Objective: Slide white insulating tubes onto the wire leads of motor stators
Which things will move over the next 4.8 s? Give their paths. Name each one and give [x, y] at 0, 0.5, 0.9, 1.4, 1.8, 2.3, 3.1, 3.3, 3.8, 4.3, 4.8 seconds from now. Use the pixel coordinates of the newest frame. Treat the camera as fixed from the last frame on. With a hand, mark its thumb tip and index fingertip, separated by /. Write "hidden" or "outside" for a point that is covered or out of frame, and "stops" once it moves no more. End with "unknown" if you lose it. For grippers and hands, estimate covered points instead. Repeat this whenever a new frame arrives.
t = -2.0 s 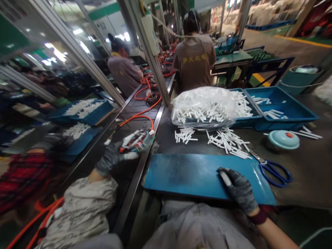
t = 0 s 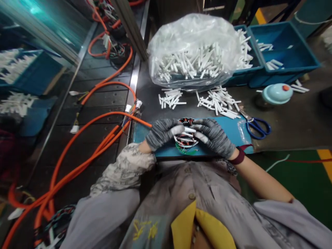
motor stator with orange cable: [186, 133] [184, 134] [178, 138] [180, 138] [182, 138] [186, 137] [182, 133] [182, 131] [184, 129] stops
left hand: [184, 127]/[183, 128] [190, 139]/[183, 133] [174, 132]/[172, 129] [174, 133]/[177, 131] [184, 135]/[177, 135] [195, 132]/[188, 130] [170, 144]/[172, 139] [171, 145]/[175, 137] [181, 140]/[187, 135] [187, 141]/[189, 134] [186, 145]/[183, 132]
right hand: [195, 134]/[190, 128] [189, 134]/[182, 132] [188, 142]/[179, 132] [179, 132]/[176, 132] [189, 135]/[186, 132] [194, 131]/[195, 127] [202, 132]/[194, 126] [197, 144]/[195, 137] [197, 119]/[195, 121] [194, 139]/[194, 142] [198, 143]/[198, 144]

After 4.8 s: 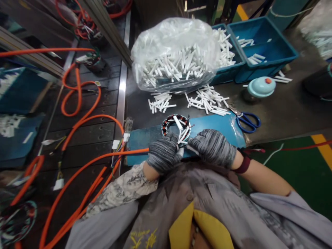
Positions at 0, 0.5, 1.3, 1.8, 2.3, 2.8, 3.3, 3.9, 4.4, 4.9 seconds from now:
white insulating tube: hidden hidden [200, 122] [198, 122] [199, 123] [191, 127] [192, 127] [196, 125] [197, 124] [199, 127]
left hand: [180, 147]/[175, 134] [174, 143]/[172, 136] [171, 142]/[178, 138] [176, 141]/[181, 133] [174, 140]/[181, 132] [179, 132]/[185, 126] [180, 133]/[183, 126] [182, 145]/[179, 134] [182, 146]/[179, 134] [182, 138]/[181, 134]
right hand: [189, 145]/[191, 145] [199, 114]/[199, 116] [200, 121]/[196, 119] [200, 122]/[197, 118] [200, 124]/[197, 120] [192, 125]/[194, 130] [191, 119]/[194, 127] [205, 123]/[204, 117] [194, 136]/[190, 131] [191, 135]/[189, 142]

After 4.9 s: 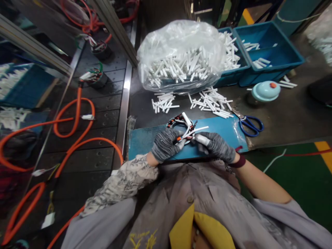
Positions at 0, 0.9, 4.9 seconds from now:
motor stator with orange cable: [180, 131] [181, 130] outside
left hand: [184, 139]/[183, 134] [186, 149]/[184, 135] unknown
right hand: [193, 136]/[191, 143] [206, 133]/[203, 137] unknown

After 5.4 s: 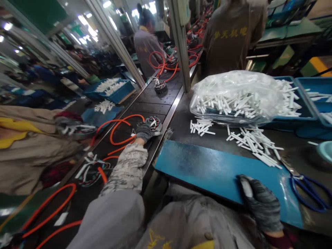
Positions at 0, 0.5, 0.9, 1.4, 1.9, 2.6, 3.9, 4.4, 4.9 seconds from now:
motor stator with orange cable: [152, 127] [175, 143] [202, 163] [199, 164] [200, 165] [202, 165] [194, 161] stops
white insulating tube: hidden hidden hidden hidden hidden hidden [227, 165] [212, 163] [210, 161]

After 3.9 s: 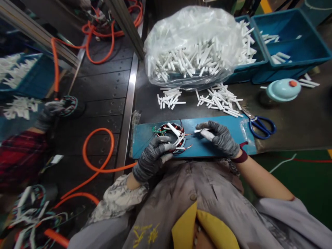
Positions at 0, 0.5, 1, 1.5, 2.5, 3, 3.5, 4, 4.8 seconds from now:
motor stator with orange cable: [172, 137] [170, 136] [168, 137] [168, 138] [169, 138] [169, 139] [167, 140] [169, 137] [70, 138]
white insulating tube: [200, 131] [184, 133] [180, 133] [186, 132] [187, 134] [188, 134] [186, 133] [186, 132] [35, 124]
white insulating tube: hidden hidden hidden hidden [195, 140] [187, 148] [186, 148] [186, 146] [40, 112]
left hand: [171, 151]/[175, 146] [167, 145]/[176, 138] [169, 145]/[177, 137] [176, 151]/[179, 137] [174, 151]/[179, 143] [175, 150]/[179, 144] [176, 150]/[180, 146] [177, 152]/[175, 139] [111, 128]/[99, 123]
right hand: [200, 132]/[196, 128] [187, 133]/[183, 132] [183, 131]/[188, 140] [229, 113]/[232, 112] [195, 139]/[192, 137] [188, 144]/[189, 152] [186, 148]/[185, 150] [201, 132]/[196, 139] [208, 138]/[203, 136]

